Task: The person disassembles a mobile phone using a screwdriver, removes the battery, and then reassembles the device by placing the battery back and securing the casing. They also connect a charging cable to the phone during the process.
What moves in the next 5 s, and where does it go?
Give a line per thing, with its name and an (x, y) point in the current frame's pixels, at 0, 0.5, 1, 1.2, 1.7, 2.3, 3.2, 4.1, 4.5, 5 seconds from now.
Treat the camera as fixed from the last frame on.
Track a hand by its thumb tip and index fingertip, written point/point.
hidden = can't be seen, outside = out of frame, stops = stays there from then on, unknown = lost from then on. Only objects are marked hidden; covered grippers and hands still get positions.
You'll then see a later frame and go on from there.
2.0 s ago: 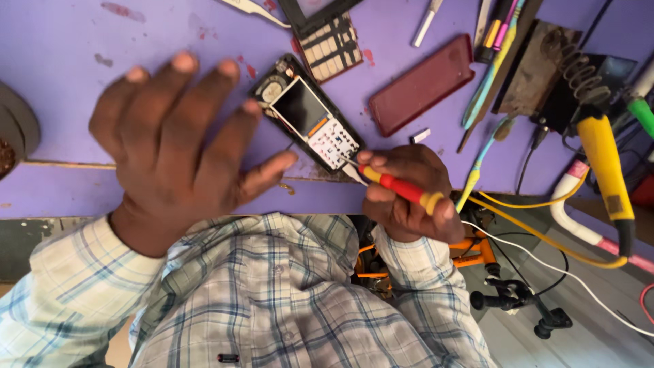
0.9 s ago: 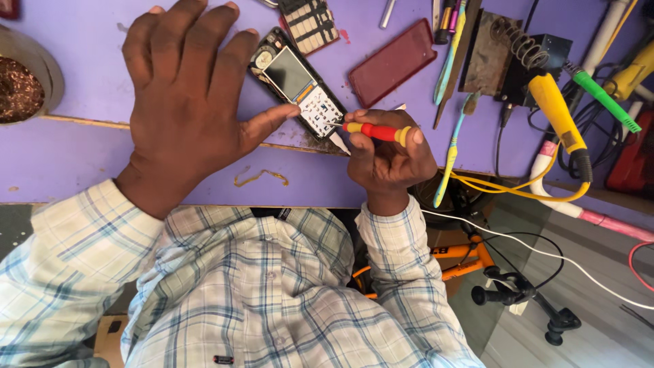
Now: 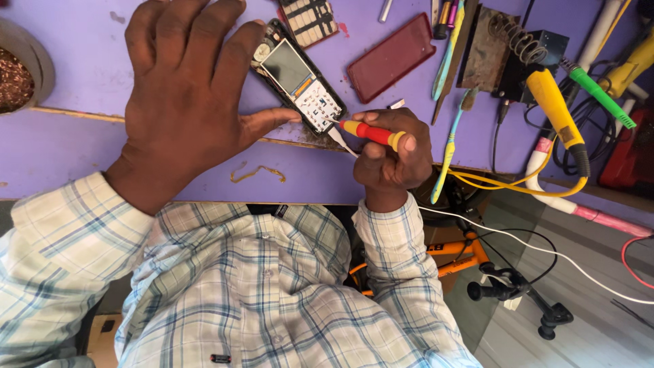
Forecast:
red and yellow screwdriver: (369, 132) (363, 133) (358, 135) (363, 135) (365, 121) (387, 125) (377, 126) (379, 129) (373, 133) (433, 132)
left hand: (277, 123)/(245, 36) (278, 122)/(238, 34) (280, 120)/(233, 34) (275, 123)/(239, 33) (276, 118)/(240, 28) (272, 113)/(240, 29) (271, 113)/(239, 30) (268, 111)/(236, 29) (271, 113)/(238, 26) (277, 109)/(239, 18)
right hand: (370, 152)/(415, 139) (354, 151)/(401, 141) (352, 167)/(392, 142) (362, 172)/(395, 141) (346, 128)/(410, 121) (371, 130)/(439, 119) (365, 130)/(423, 122) (374, 133)/(422, 131) (366, 137)/(419, 136) (418, 136)/(465, 118)

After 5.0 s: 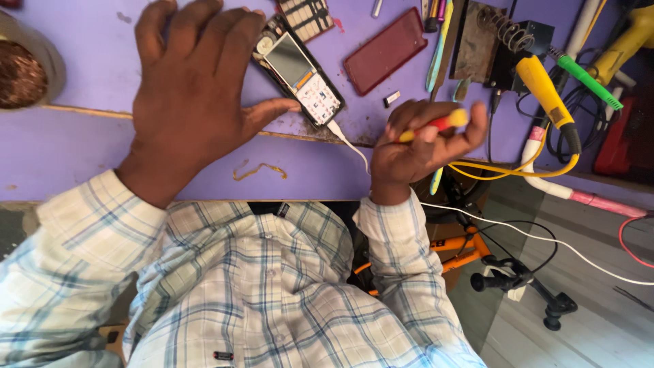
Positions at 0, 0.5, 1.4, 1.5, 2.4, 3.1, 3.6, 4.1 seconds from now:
opened black mobile phone: (297, 72) (299, 78) (305, 86) (305, 87) (301, 87) (306, 80) (305, 79) (316, 85)
red and yellow screwdriver: (431, 127) (364, 158) (362, 149) (362, 150) (355, 157) (412, 189) (372, 146) (378, 144)
white charging cable: (532, 236) (532, 236) (539, 224) (542, 226) (562, 264) (592, 239) stops
left hand: (284, 111)/(247, 27) (286, 118)/(263, 22) (291, 117)/(286, 18) (292, 118)/(285, 19) (285, 110)/(273, 4) (286, 102)/(273, 19) (307, 104)/(286, 48) (319, 100)/(320, 74)
right hand: (418, 131)/(461, 112) (326, 146)/(351, 126) (330, 137)/(340, 127) (330, 137)/(341, 127) (333, 150)/(343, 143) (355, 173)/(390, 146) (303, 132)/(344, 102) (303, 130)/(345, 103)

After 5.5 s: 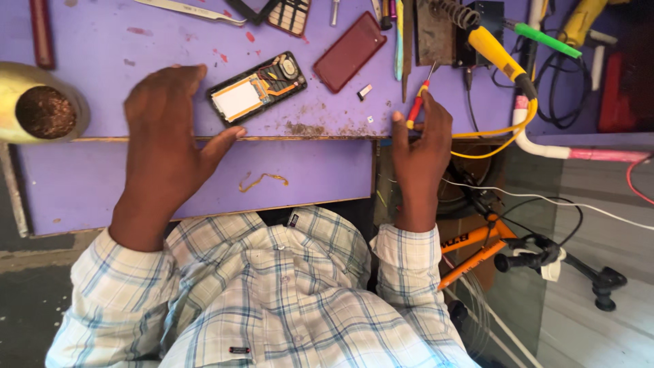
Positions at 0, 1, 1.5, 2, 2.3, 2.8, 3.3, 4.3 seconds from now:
opened black mobile phone: (256, 89) (281, 62) (280, 83) (256, 67) (263, 86) (264, 94) (274, 94) (266, 74)
red and yellow screwdriver: (418, 102) (449, 98) stops
red phone battery: hidden (293, 68) (291, 86) (339, 102) (386, 32) outside outside hidden
yellow soldering iron: (495, 52) (495, 52) (495, 52) (495, 52) (495, 52) (495, 52) (495, 52) (423, 175)
left hand: (240, 135)/(203, 72) (266, 94)/(250, 78) (265, 103)/(261, 97) (258, 100)/(237, 82) (268, 120)/(247, 87) (251, 128)/(224, 76) (249, 129)/(229, 86) (245, 116)/(226, 80)
right hand: (397, 113)/(426, 91) (289, 128)/(320, 93) (257, 134)/(308, 66) (349, 98)/(366, 91) (398, 16)/(408, 16) outside (487, 64)/(520, 55) (444, 176)/(429, 175)

